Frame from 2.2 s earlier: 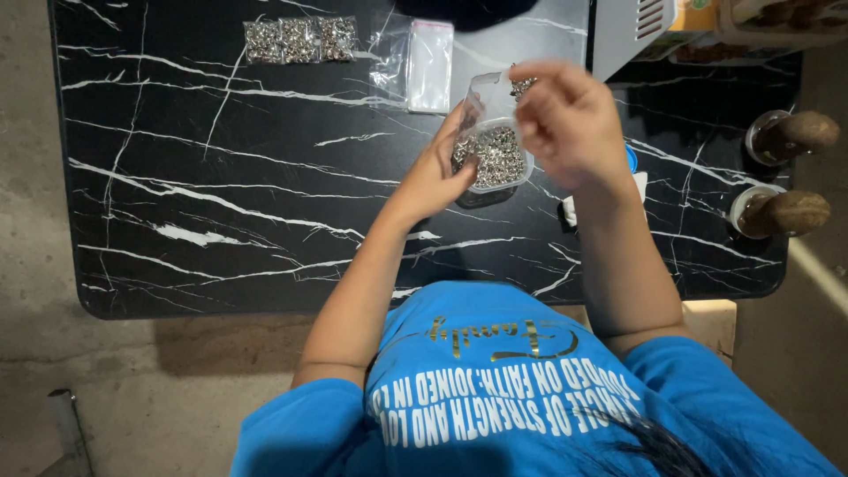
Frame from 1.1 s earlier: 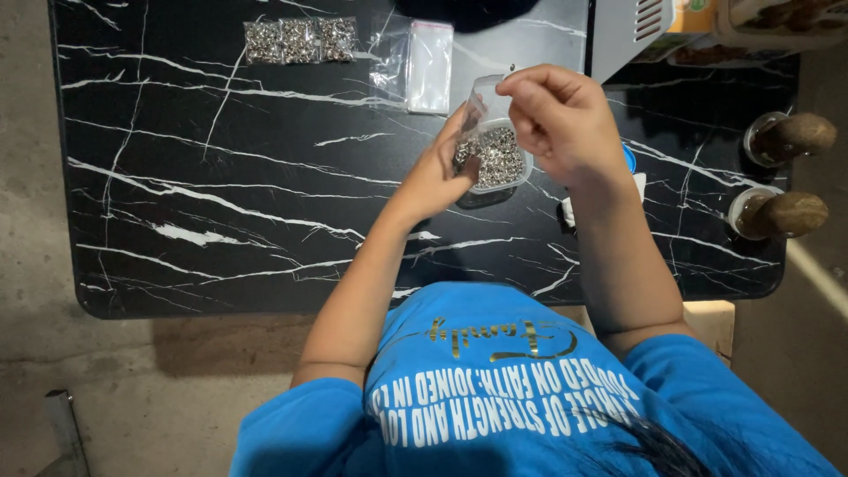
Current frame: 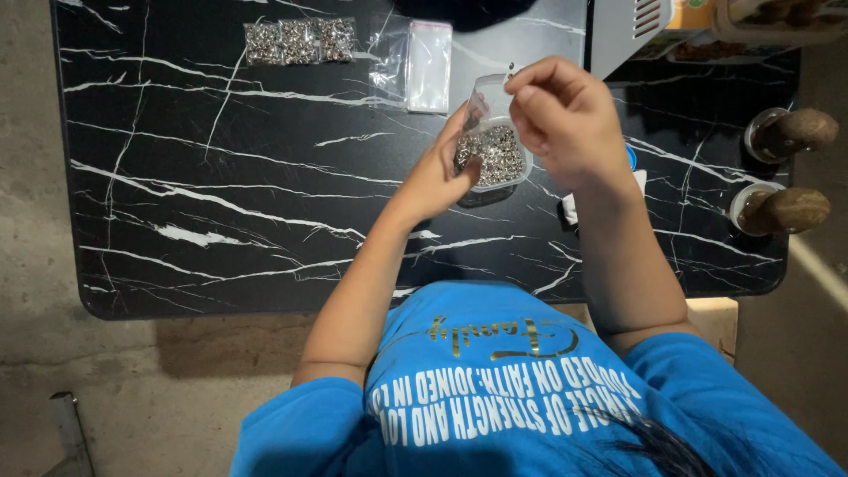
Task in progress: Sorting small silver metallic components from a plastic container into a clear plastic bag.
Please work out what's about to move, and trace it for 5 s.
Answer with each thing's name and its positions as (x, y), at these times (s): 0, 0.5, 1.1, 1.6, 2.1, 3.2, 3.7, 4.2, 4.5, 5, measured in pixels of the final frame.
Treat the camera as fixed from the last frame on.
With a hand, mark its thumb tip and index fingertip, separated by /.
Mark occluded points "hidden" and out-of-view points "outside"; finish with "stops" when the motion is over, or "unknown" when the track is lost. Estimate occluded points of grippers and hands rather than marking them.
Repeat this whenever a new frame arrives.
handful of small silver components: (540, 108) (561, 120) (554, 111) (561, 133) (544, 122) (566, 123) stops
right hand: (524, 93)/(510, 89) (557, 87)/(549, 84) (549, 72)/(536, 65) (553, 81)/(535, 80) (506, 120)/(502, 103) (554, 78)/(529, 66) (519, 98)/(511, 99) (558, 75)/(535, 71) (535, 85)/(523, 65) (513, 106)/(509, 87)

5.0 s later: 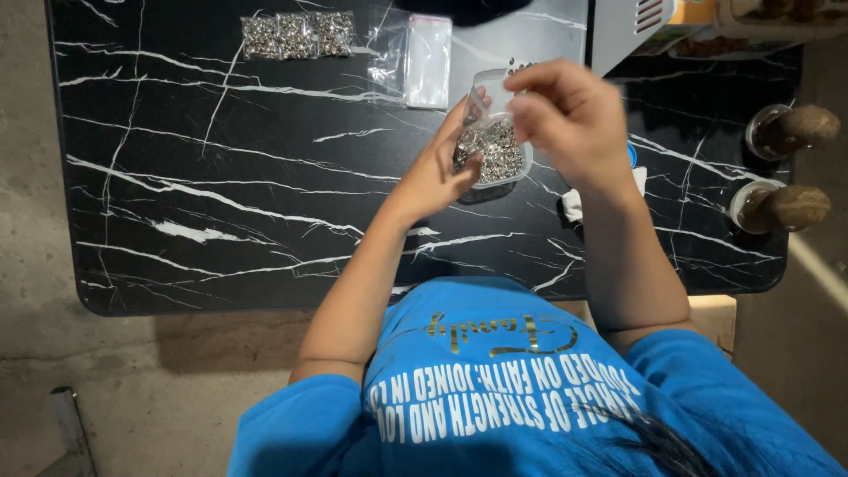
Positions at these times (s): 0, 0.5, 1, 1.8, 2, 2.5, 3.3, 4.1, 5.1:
handful of small silver components: (566, 116) (567, 116) hidden hidden hidden hidden (548, 91) (524, 95) hidden
right hand: (515, 105)/(512, 85) (561, 67)/(546, 55) (516, 97)/(515, 93) (585, 54)/(557, 62) (592, 55)/(560, 83) (517, 107)/(498, 94) (569, 65)/(553, 73) (540, 83)/(519, 87) (568, 78)/(549, 32)

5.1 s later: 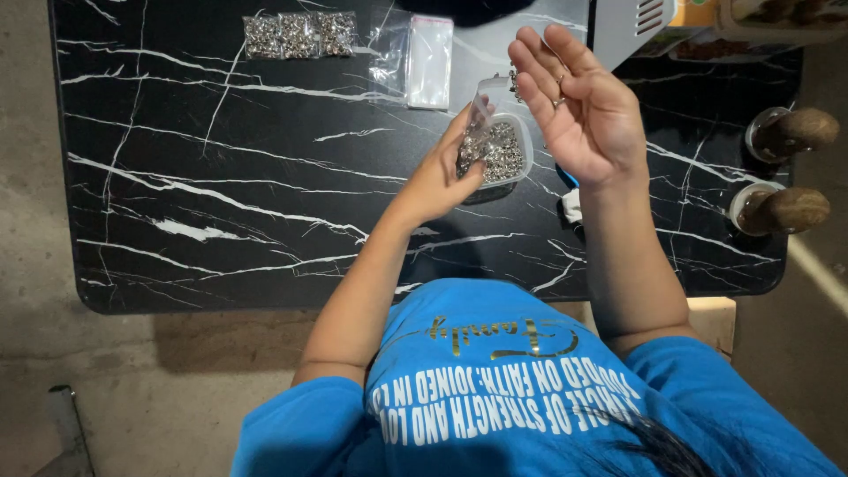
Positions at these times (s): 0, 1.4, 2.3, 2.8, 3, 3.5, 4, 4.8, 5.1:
small clear plastic bag with silver pieces: (477, 129) (485, 141) (443, 136) (446, 138) (445, 137) (447, 135) (458, 141) stops
handful of small silver components: hidden hidden hidden hidden (497, 159) (497, 135) (520, 136) (505, 141) (510, 140)
left hand: (480, 169)/(480, 97) (489, 173)/(482, 107) (453, 169)/(448, 110) (455, 171)/(451, 109) (455, 172)/(449, 107) (458, 169)/(448, 106) stops
right hand: (571, 78)/(553, 31) (569, 93)/(578, 9) (482, 144)/(478, 132) (468, 161)/(468, 153) (489, 134)/(486, 138) (503, 122)/(499, 134) (515, 96)/(510, 111) (500, 115)/(491, 117) (505, 113)/(494, 117)

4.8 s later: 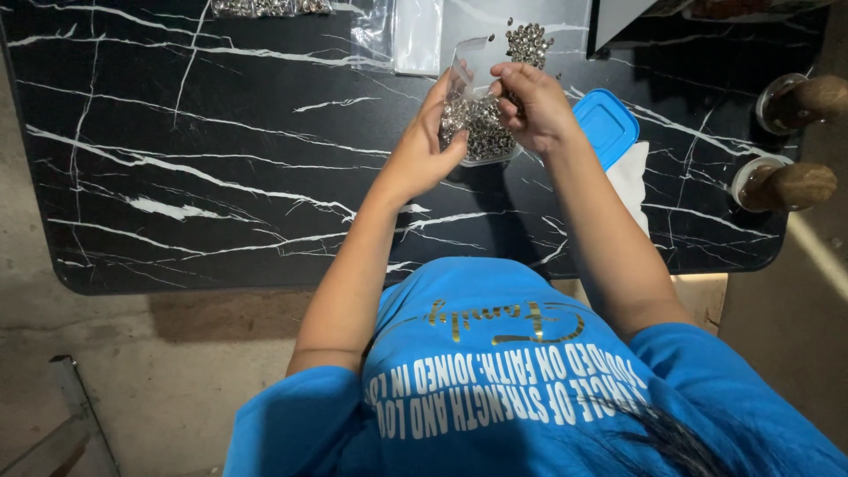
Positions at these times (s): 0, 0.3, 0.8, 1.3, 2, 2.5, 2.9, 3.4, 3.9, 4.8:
handful of small silver components: (511, 101) (517, 99) (550, 88) (543, 76) (548, 83) (551, 88) (551, 88) (552, 88) (552, 88) (555, 99)
left hand: (465, 137)/(452, 65) (465, 137)/(452, 67) (470, 140)/(459, 68) (474, 141)/(462, 68) (478, 145)/(477, 65) (476, 137)/(467, 64) (479, 141)/(470, 67) (479, 143)/(474, 65) (475, 139)/(466, 67) (476, 138)/(464, 66)
right hand: (507, 70)/(496, 72) (513, 68)/(500, 73) (524, 53)/(512, 31) (541, 50)/(512, 38) (520, 75)/(487, 65) (551, 59)/(518, 54) (530, 77)/(498, 58) (505, 90)/(495, 64) (550, 58)/(527, 51) (570, 57)/(546, 84)

